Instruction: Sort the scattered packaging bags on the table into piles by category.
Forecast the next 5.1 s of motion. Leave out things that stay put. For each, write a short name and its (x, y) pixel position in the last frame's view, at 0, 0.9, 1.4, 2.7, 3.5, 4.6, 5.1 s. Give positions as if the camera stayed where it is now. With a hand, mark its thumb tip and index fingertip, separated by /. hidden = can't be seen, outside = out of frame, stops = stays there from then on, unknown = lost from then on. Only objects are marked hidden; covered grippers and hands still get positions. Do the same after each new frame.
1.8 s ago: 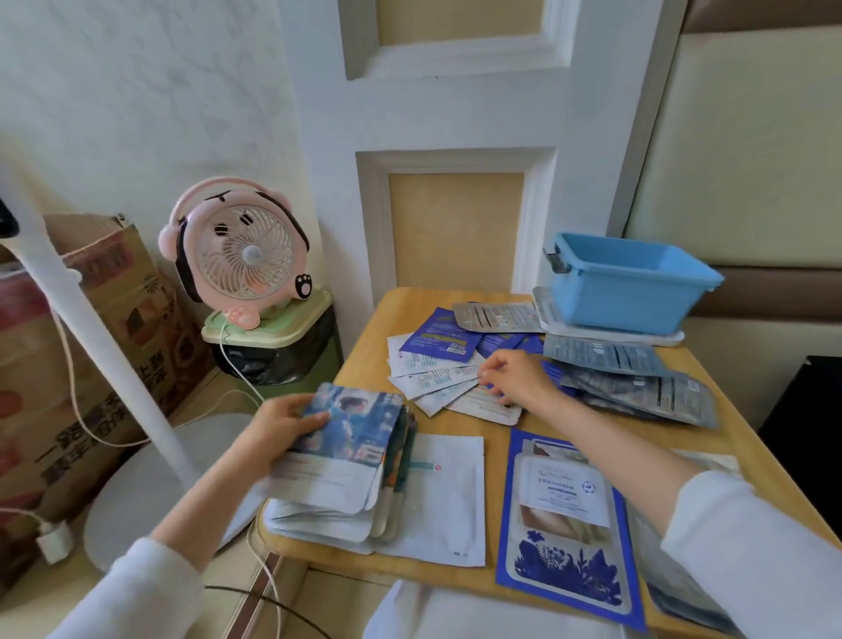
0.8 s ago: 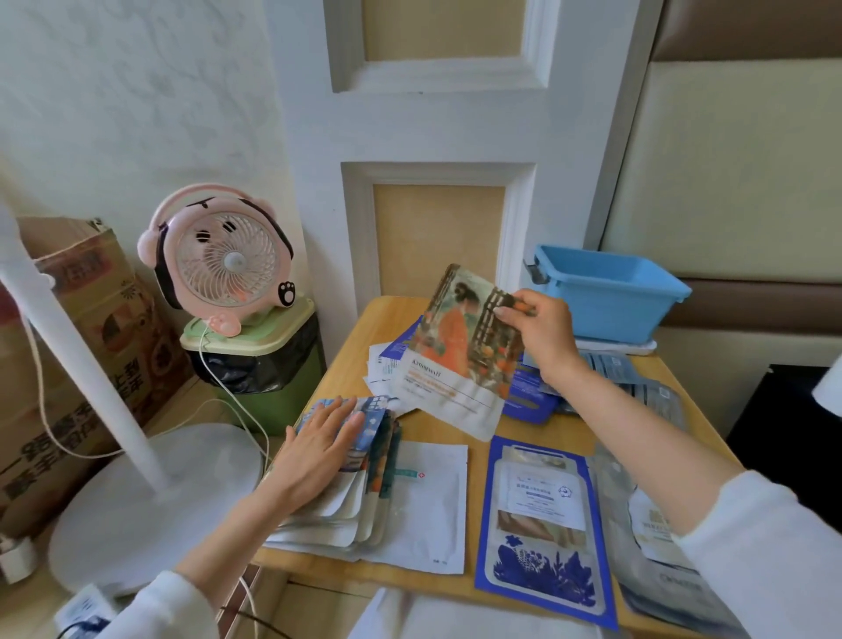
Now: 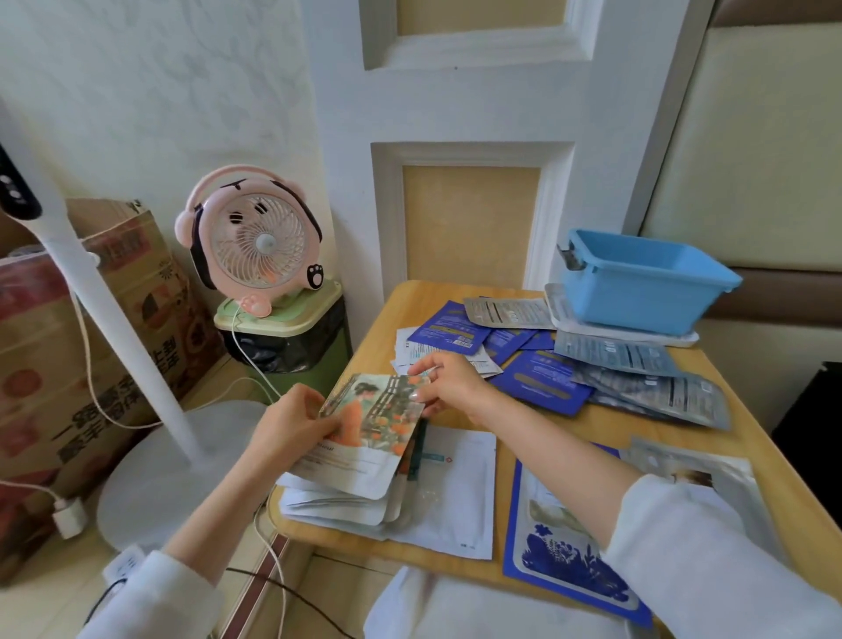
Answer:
white packet with teal label: (443, 493) (443, 493) (443, 493) (443, 493) (457, 515) (469, 553) (469, 553)
white packet with teal label: hidden (419, 355) (449, 314) (476, 472) (509, 495) (497, 546) (497, 546)
white packet with teal label: hidden hidden hidden (448, 366) (448, 366) (467, 360) (501, 481)
left hand: (343, 415)/(323, 399) (423, 464)/(424, 405) (433, 457)/(426, 403) (361, 413)/(307, 410) (368, 420)/(317, 409) (449, 346)/(433, 327) (481, 455)/(461, 409)
right hand: (417, 399)/(411, 378) (404, 375)/(422, 342) (479, 295)/(485, 318) (496, 439)/(485, 433) (512, 463)/(502, 437) (486, 336)/(475, 332) (499, 380)/(492, 380)

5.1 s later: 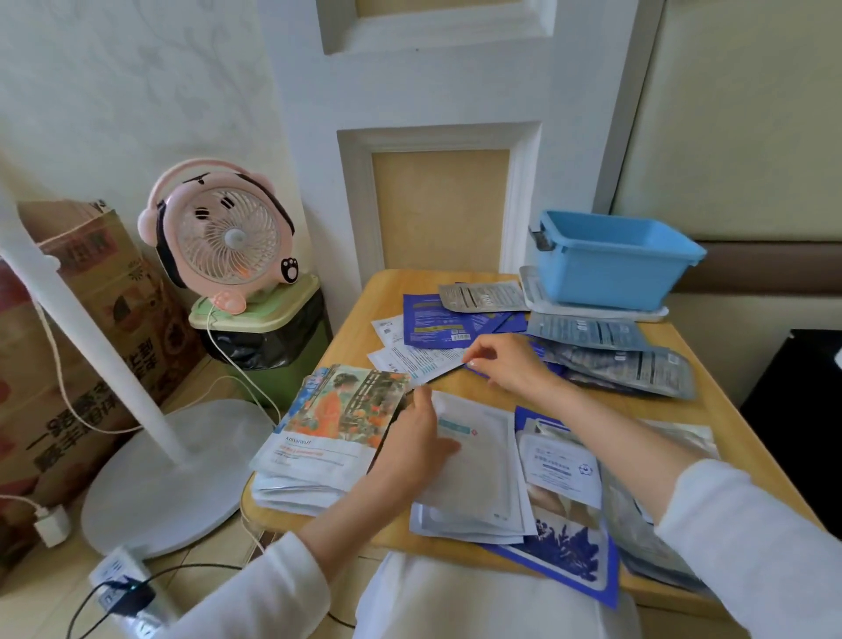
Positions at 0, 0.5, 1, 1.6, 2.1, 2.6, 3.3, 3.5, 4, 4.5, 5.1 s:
white packet with teal label: (417, 362) (400, 357) (435, 305) (478, 437) (475, 465) (462, 472) (462, 472) (462, 472) (462, 472) (462, 472) hidden
white packet with teal label: (391, 329) (391, 329) (391, 329) (391, 329) (391, 329) (384, 336) (383, 328) (383, 324) (421, 306) (506, 421) (485, 458)
left hand: (452, 437)/(432, 393) (478, 470)/(472, 456) (407, 365)/(408, 346) (462, 417)/(450, 399) (479, 479)/(485, 447) (471, 484)/(487, 440) (470, 484)/(488, 429) (472, 482)/(489, 426) (435, 312)/(440, 306) (480, 395)/(475, 404) (505, 549)/(554, 488)
right hand: (471, 363)/(463, 363) (426, 371)/(419, 362) (466, 306)/(459, 312) (500, 332)/(491, 345) (417, 368)/(413, 341) (393, 371)/(412, 345) (396, 364)/(412, 335) (416, 342)/(412, 330) (472, 318)/(459, 304) (488, 384)/(485, 361) (465, 411)/(464, 403)

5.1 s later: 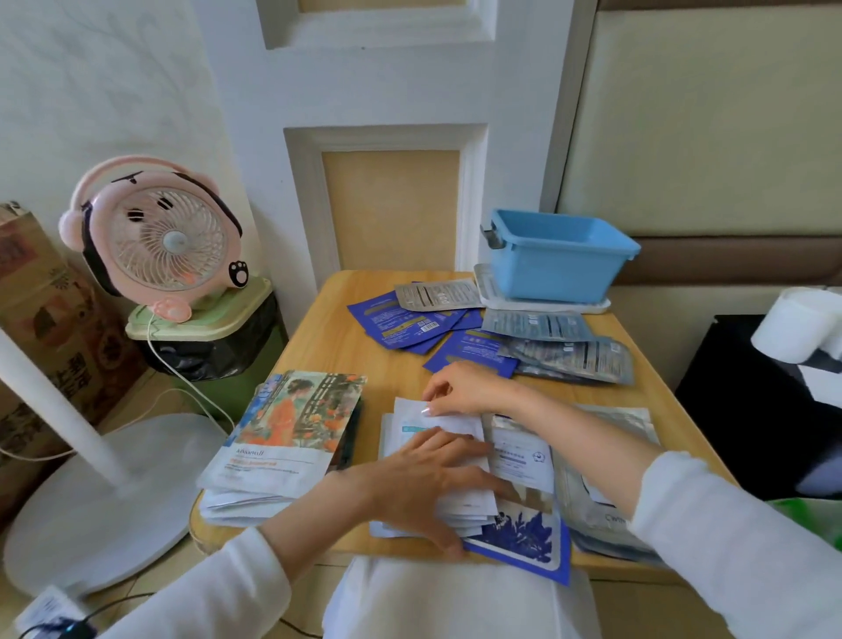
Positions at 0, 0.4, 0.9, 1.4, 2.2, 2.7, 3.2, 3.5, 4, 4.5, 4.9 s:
white packet with teal label: (441, 455) (409, 435) (416, 447) stops
blue floral mask packet: (524, 495) (524, 495) (524, 495) (516, 488) (520, 492) (530, 483) (534, 537) stops
blue floral mask packet: (474, 353) (463, 354) (481, 300) (505, 350) (526, 379) (577, 358) (535, 446) (525, 457) (525, 466) stops
blue floral mask packet: (397, 320) (397, 320) (397, 320) (397, 320) (397, 320) (397, 320) (397, 320) (397, 320) (400, 312) (475, 238) (480, 318)
blue floral mask packet: (424, 344) (424, 344) (424, 344) (424, 344) (424, 344) (424, 344) (424, 344) (424, 344) (428, 332) (477, 325) (492, 378)
left hand: (465, 541)/(510, 477) (446, 521)/(471, 471) (462, 331)/(476, 336) (459, 347)/(457, 349) (522, 325)/(530, 318) (542, 525)/(554, 449) (496, 418)/(495, 385) (510, 494)/(526, 428) (415, 348)/(408, 329) (403, 237)/(411, 248) (429, 285)/(428, 290)
right hand: (424, 410)/(423, 402) (476, 378)/(472, 359) (514, 317)/(510, 300) (552, 432)/(528, 430) (534, 362)/(517, 321) (584, 359)/(577, 346) (565, 453)/(562, 458) (550, 382)/(572, 400) (480, 365)/(481, 365) (485, 303)/(484, 304) (558, 267)/(516, 289)

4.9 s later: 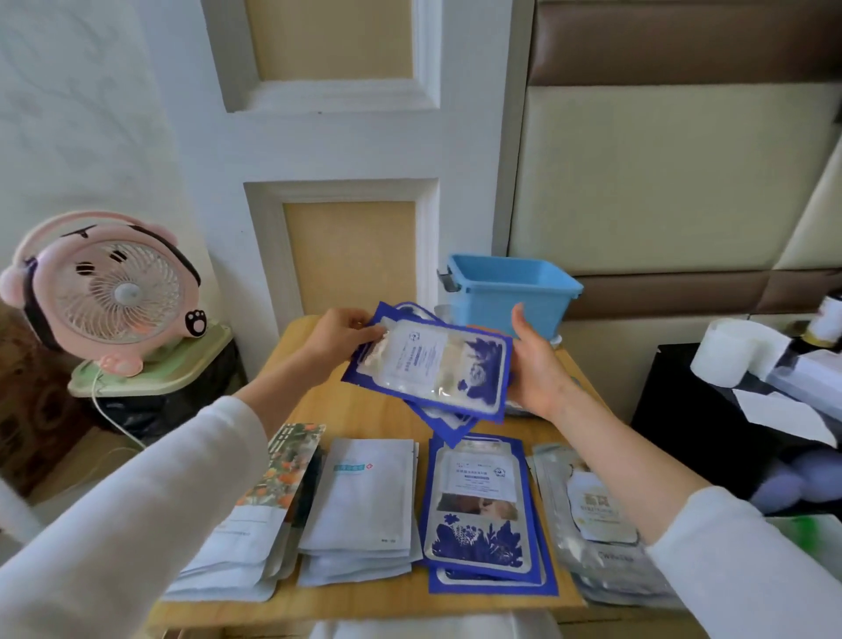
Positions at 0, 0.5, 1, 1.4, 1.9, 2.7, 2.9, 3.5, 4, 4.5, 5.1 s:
blue floral mask packet: (432, 362) (451, 363) (453, 361) (483, 439) (479, 508) (479, 508) (479, 508) hidden hidden hidden hidden
blue floral mask packet: (447, 420) (418, 395) (452, 417) (452, 417) (440, 396) (486, 381) (489, 389) (487, 519) stops
blue floral mask packet: (409, 370) (409, 370) (409, 370) (409, 370) (409, 370) (409, 370) (409, 370) (409, 370) (420, 351) (426, 345) (486, 404)
left hand: (385, 331)/(383, 336) (350, 326)/(365, 329) (456, 372)/(455, 389) (450, 430)/(441, 439) (420, 384)/(407, 383) (489, 317)/(496, 291) (464, 355)/(436, 343) (438, 407)/(411, 371) (389, 386)/(396, 375) (389, 300)/(396, 294) (454, 395)/(449, 392)
right hand: (503, 311)/(467, 332) (491, 366)/(498, 366) (484, 367)/(484, 361) (509, 415)/(502, 405) (473, 461)/(465, 408) (483, 356)/(485, 342) (500, 388)/(492, 378) (462, 466)/(462, 396) (441, 434)/(438, 400) (454, 360)/(485, 317) (494, 385)/(490, 376)

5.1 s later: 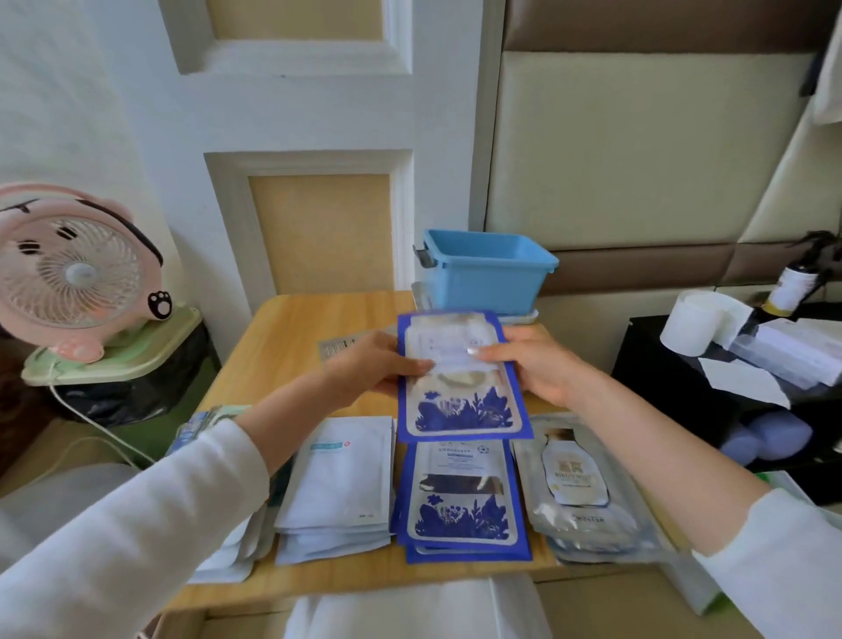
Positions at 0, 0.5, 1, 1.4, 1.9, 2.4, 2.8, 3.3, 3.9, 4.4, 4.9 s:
blue floral mask packet: (460, 375) (467, 483) stops
silver mask packet: (511, 367) (511, 367) (507, 366) (494, 317) (496, 349) (557, 374) (591, 479) (593, 484) hidden hidden hidden
silver mask packet: hidden hidden hidden hidden (430, 309) (464, 337) (494, 363) (495, 349) (599, 474) stops
silver mask packet: (339, 348) (339, 348) (339, 348) (339, 348) (339, 348) (339, 348) (339, 348) (339, 348) (339, 348) (377, 345) (395, 346)
left hand: (431, 370)/(425, 367) (491, 504)/(503, 415) (486, 530)/(510, 447) (485, 343)/(469, 337) (450, 349)/(447, 352) (505, 364)/(506, 372) (536, 417)/(507, 423) (478, 356)/(487, 335) (569, 571)/(554, 525) (403, 376)/(354, 339) (365, 337)/(365, 335)
right hand: (470, 359)/(466, 350) (493, 409)/(527, 416) (473, 362)/(468, 344) (541, 312)/(537, 294) (531, 354)/(529, 338) (545, 321)/(539, 315) (578, 431)/(591, 418) (554, 389)/(548, 373) (578, 448)/(583, 423) (531, 394)/(526, 372) (499, 387)/(491, 357)

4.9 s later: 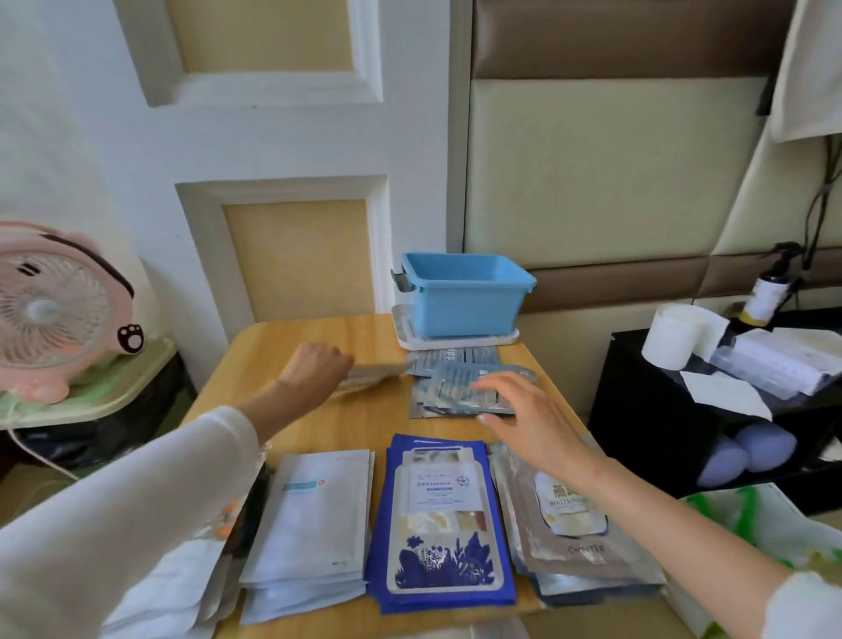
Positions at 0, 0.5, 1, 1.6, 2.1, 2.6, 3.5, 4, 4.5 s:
silver mask packet: (368, 377) (490, 362) (541, 436) (523, 399) (583, 518) (569, 501) hidden hidden hidden
silver mask packet: (474, 386) hidden hidden hidden (465, 384) (466, 368) (568, 499) (574, 516) (578, 516)
left hand: (341, 367)/(341, 364) (456, 362)/(455, 364) (493, 405)/(477, 411) (490, 405)/(484, 389) (560, 478)/(542, 429) (510, 441)/(513, 424) (550, 477)/(517, 397) (567, 525)/(574, 464) (564, 517)/(575, 463)
right hand: (477, 416)/(468, 383) (512, 345)/(509, 357) (551, 389)/(541, 377) (599, 341)/(558, 372) (470, 422)/(470, 378) (506, 375)/(500, 382) (575, 473)/(601, 474) (452, 383)/(460, 352) (457, 363)/(458, 373)

